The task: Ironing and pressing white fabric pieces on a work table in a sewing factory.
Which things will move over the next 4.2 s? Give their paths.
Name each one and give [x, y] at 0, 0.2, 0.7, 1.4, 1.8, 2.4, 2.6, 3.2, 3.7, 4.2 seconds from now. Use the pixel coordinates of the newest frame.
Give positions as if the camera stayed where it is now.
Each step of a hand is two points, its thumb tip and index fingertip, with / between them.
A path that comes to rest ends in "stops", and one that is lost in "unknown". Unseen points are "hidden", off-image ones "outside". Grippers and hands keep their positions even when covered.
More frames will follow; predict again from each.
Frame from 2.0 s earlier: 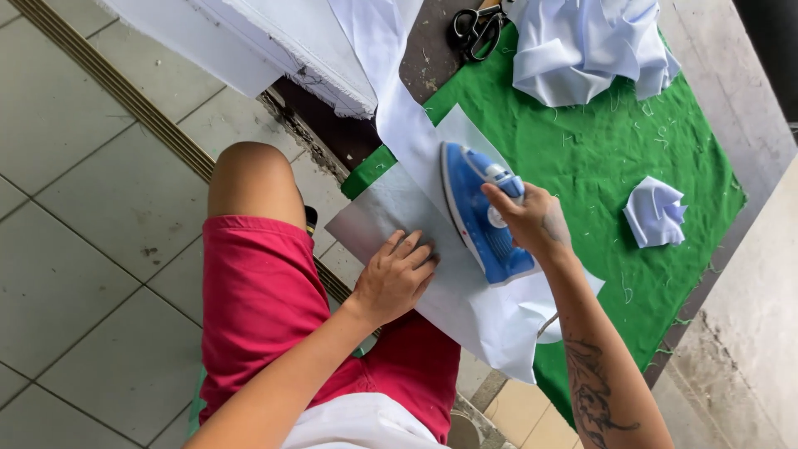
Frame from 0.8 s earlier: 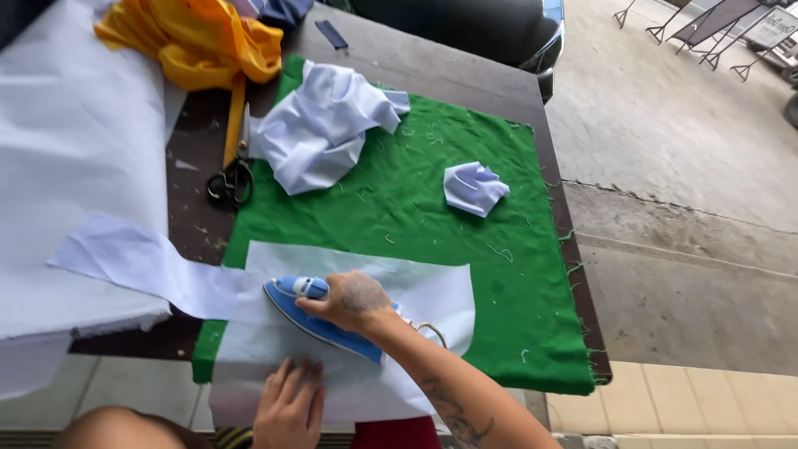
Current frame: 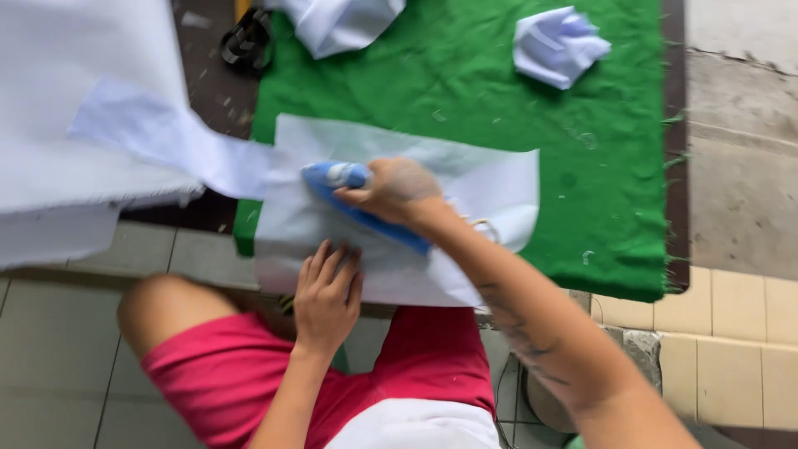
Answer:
blue and white steam iron: [364, 205] [372, 210] [332, 214] [314, 189] [356, 195] [310, 193] [311, 198] [375, 216] [710, 337] [658, 270]
white rectangular interfacing sheet: [393, 231] [381, 240] [383, 243] [362, 250] [368, 248] [355, 248] [352, 252] [343, 252] [377, 209] [385, 208]
left hand: [360, 272]/[361, 253] [357, 275]/[357, 255] [352, 278]/[350, 257] [352, 279]/[348, 260] [356, 276]/[352, 259] [322, 262]/[308, 248] [282, 248]/[257, 233] [295, 249]/[269, 233] [473, 267]/[474, 226] [505, 262]/[509, 219]
right hand: [340, 192]/[373, 189] [347, 197]/[378, 197] [303, 207]/[339, 205] [284, 177]/[329, 181] [335, 178]/[373, 188] [293, 180]/[329, 181] [291, 183]/[330, 188] [367, 197]/[401, 211] [759, 310]/[750, 345] [689, 259]/[687, 278]

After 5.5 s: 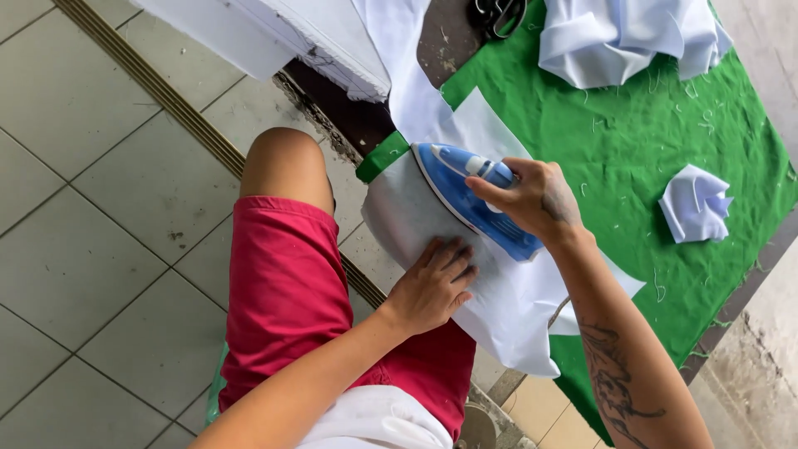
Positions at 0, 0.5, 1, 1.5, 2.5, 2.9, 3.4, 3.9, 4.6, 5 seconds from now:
blue and white steam iron: [478, 197] [491, 207] [471, 194] [475, 193] [505, 183] [494, 184] [562, 269] [623, 354] [665, 420] [599, 360]
white rectangular interfacing sheet: [486, 249] [477, 243] [476, 241] [481, 244] [484, 243] [488, 251] [477, 236] [501, 238] [495, 251] [507, 263]
left hand: [473, 294]/[475, 272] [472, 294]/[471, 272] [471, 295]/[471, 272] [472, 299]/[469, 275] [474, 300]/[472, 274] [474, 299]/[474, 274] [479, 299]/[481, 272] [494, 278]/[499, 265] [482, 175]/[506, 149] [473, 175]/[486, 152]
right hand: [472, 183]/[507, 196] [486, 191]/[520, 207] [464, 175]/[500, 189] [461, 175]/[501, 196] [500, 152]/[527, 186] [485, 154]/[509, 177] [562, 242]/[577, 271] [635, 323]/[634, 362] [679, 431]/[676, 436] [599, 372]/[600, 368]

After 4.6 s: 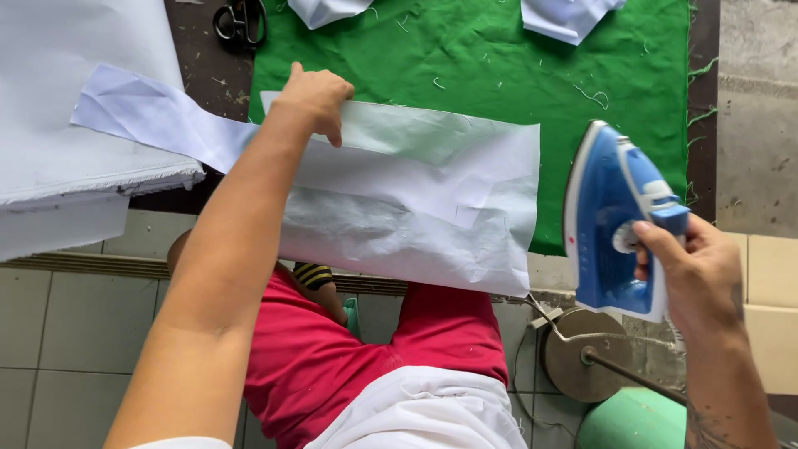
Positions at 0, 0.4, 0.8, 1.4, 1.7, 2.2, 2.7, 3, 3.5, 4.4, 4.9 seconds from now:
blue and white steam iron: [621, 224] [516, 221] [435, 191] [438, 189] [458, 200] [456, 201] [455, 199] [411, 185] [371, 172] [323, 158] [375, 178]
white rectangular interfacing sheet: [401, 193] [402, 199] [393, 203] [388, 201] [393, 219] [394, 219] [381, 188] [378, 193] [368, 190] [370, 192] [336, 197]
long pale lavender fabric strip: [218, 140] [218, 140] [218, 140] [203, 137] [234, 161] [240, 167] [219, 145] [219, 145] [219, 145] [241, 149] [217, 143]
left hand: [337, 147]/[339, 110] [312, 159]/[312, 131] [301, 155]/[311, 133] [305, 158]/[304, 145] [312, 208]/[314, 193] [300, 223]/[310, 190] [267, 162]/[257, 144] [313, 195]/[296, 166] [313, 196]/[291, 165] [221, 179]/[209, 147] [196, 175]/[195, 146]
right hand: [636, 225]/[642, 230] [516, 233]/[527, 226] [426, 193]/[463, 198] [424, 182]/[453, 180] [450, 194]/[478, 191] [450, 194]/[474, 188] [446, 193]/[472, 190] [399, 172]/[433, 174] [353, 156]/[392, 161] [299, 143]/[339, 144] [358, 164]/[394, 170]

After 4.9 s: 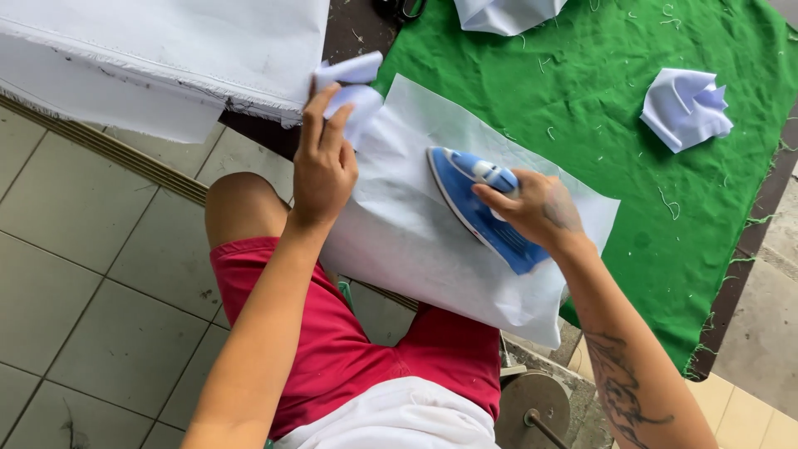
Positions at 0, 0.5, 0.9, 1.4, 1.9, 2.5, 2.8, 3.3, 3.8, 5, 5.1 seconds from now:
blue and white steam iron: [487, 205] [503, 205] [429, 158] [425, 169] [476, 192] [520, 232] [559, 245] [583, 248] [657, 270] [601, 298] [563, 266]
white rectangular interfacing sheet: [461, 212] [458, 211] [460, 219] [457, 223] [467, 212] [471, 211] [478, 207] [463, 199] [469, 205] [465, 211] [464, 203]
left hand: [330, 130]/[350, 104] [385, 185]/[359, 150] [378, 192]/[348, 147] [377, 195]/[347, 146] [377, 195]/[347, 147] [377, 194]/[349, 147] [377, 197]/[363, 153] [475, 226]/[474, 182] [482, 227]/[495, 185] [500, 226]/[501, 180] [494, 222]/[489, 174]
right hand: [479, 185]/[507, 205] [492, 199]/[517, 221] [416, 138]/[443, 158] [408, 150]/[436, 162] [470, 169]/[496, 191] [527, 209]/[545, 235] [574, 221]/[586, 251] [614, 217]/[618, 249] [693, 241]/[695, 265] [642, 276]/[641, 302] [598, 258]/[600, 280]

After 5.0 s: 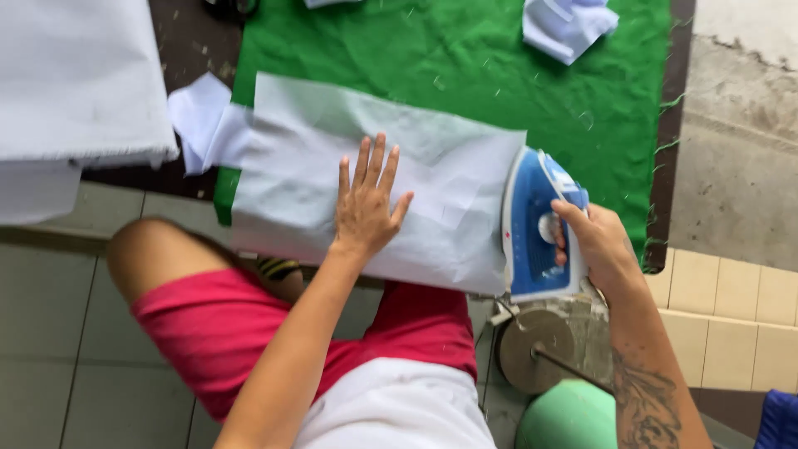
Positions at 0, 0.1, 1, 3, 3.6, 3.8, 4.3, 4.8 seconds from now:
blue and white steam iron: [544, 224] [498, 207] [495, 181] [651, 195] stops
white rectangular interfacing sheet: [377, 185] [374, 177] [370, 178] [398, 305] [299, 361] [318, 364] [352, 344] [356, 331]
long pale lavender fabric strip: [222, 128] [222, 128] [222, 128] [373, 300] [330, 326] [348, 337] [371, 326] [375, 308]
left hand: [413, 189]/[397, 143] [407, 186]/[386, 141] [396, 185]/[373, 140] [280, 422]/[297, 436] outside outside outside/[287, 411] [335, 430]/[314, 409]
right hand: [552, 195]/[560, 220] [507, 191]/[515, 212] [494, 152]/[506, 178] [362, 286]/[345, 269] [357, 297]/[351, 277] [377, 310]/[366, 285] [421, 327]/[410, 303] [428, 357]/[441, 320]

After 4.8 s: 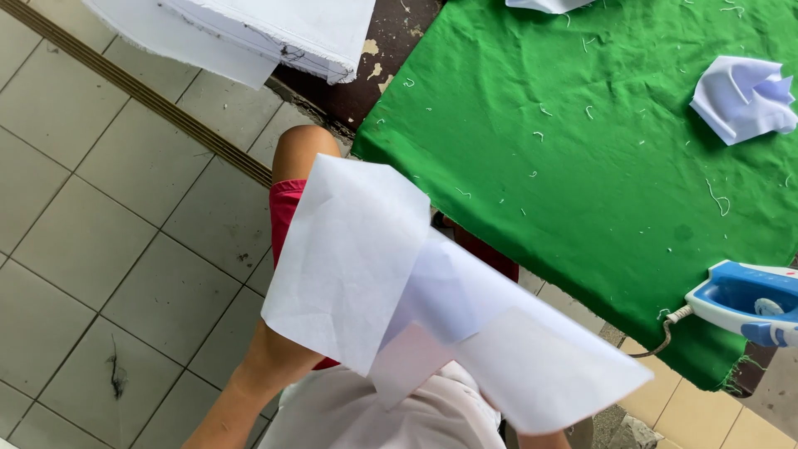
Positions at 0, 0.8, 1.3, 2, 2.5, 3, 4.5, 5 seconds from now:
blue and white steam iron: [748, 304] [748, 304] [748, 304] [748, 304] [748, 304] [748, 304] [745, 294] [618, 263]
white rectangular interfacing sheet: [430, 293] [397, 280] [418, 262] [566, 234] [475, 192] [486, 203] [459, 193] [453, 193]
long pale lavender fabric strip: [436, 293] [395, 302] [364, 300] [499, 262] [483, 253] [551, 222] [506, 259] [511, 257]
left hand: [378, 369]/[367, 341] [303, 271]/[318, 210] [182, 263]/[212, 214] [347, 148]/[362, 146] [350, 192]/[321, 195] [548, 276]/[543, 239] [509, 255]/[522, 237] [510, 252]/[524, 237]
right hand: [479, 352]/[514, 319] [486, 336]/[489, 296] [507, 338]/[524, 298] [606, 316]/[655, 269] [510, 306]/[517, 290] [511, 304]/[525, 284] [762, 310]/[780, 323] [616, 267]/[648, 261]

